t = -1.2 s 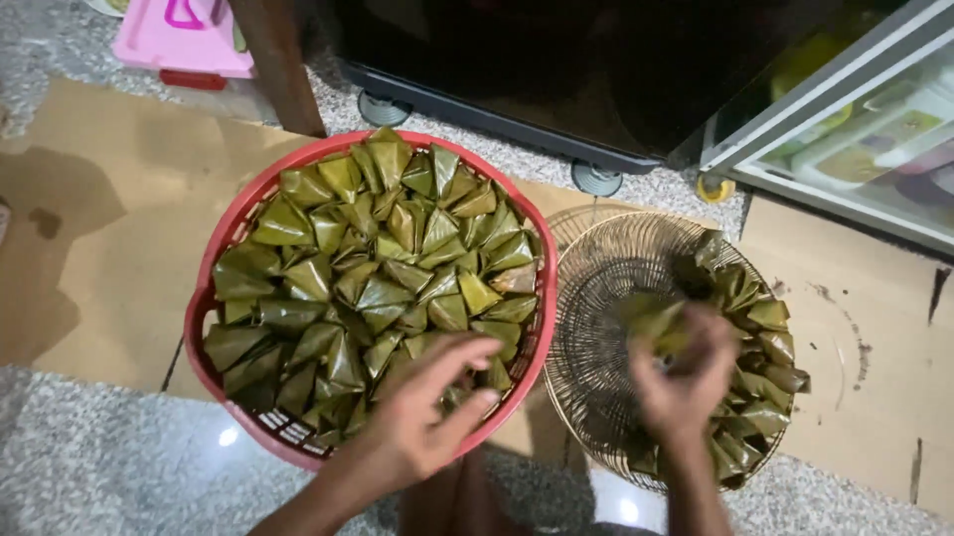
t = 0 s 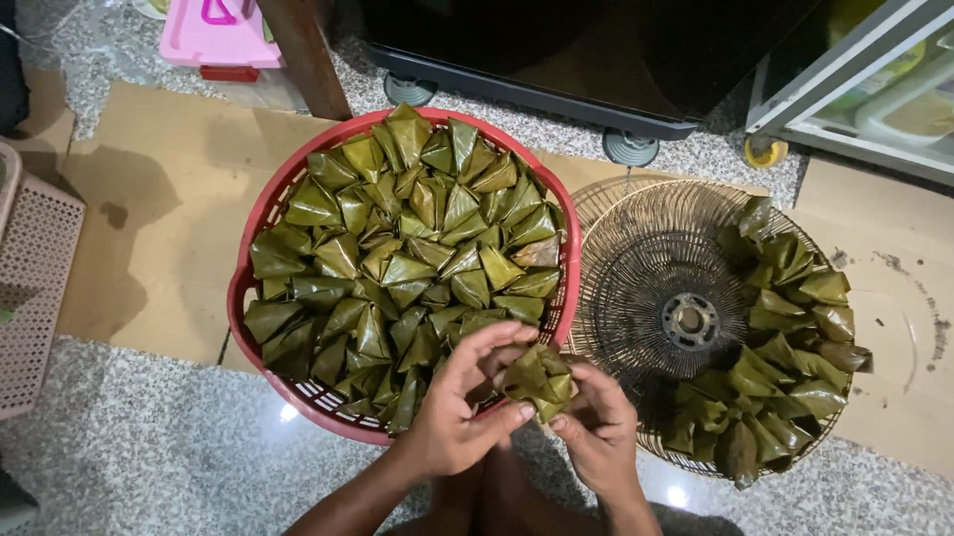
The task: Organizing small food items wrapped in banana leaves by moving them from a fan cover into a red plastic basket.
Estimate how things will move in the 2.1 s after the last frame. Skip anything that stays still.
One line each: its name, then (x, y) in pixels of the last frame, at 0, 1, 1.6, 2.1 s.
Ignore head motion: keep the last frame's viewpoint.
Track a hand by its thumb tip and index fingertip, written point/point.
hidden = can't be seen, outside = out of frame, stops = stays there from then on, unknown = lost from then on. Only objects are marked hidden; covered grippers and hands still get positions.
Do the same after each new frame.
banana leaf wrapped packet: (538, 381) (541, 420) (508, 378) (487, 381)
left hand: (527, 414)/(515, 322) (522, 413)/(518, 401) (481, 371)/(490, 362) (485, 401)/(499, 357)
right hand: (549, 423)/(569, 368) (540, 450)/(555, 395) (500, 402)/(521, 335) (501, 378)/(505, 353)

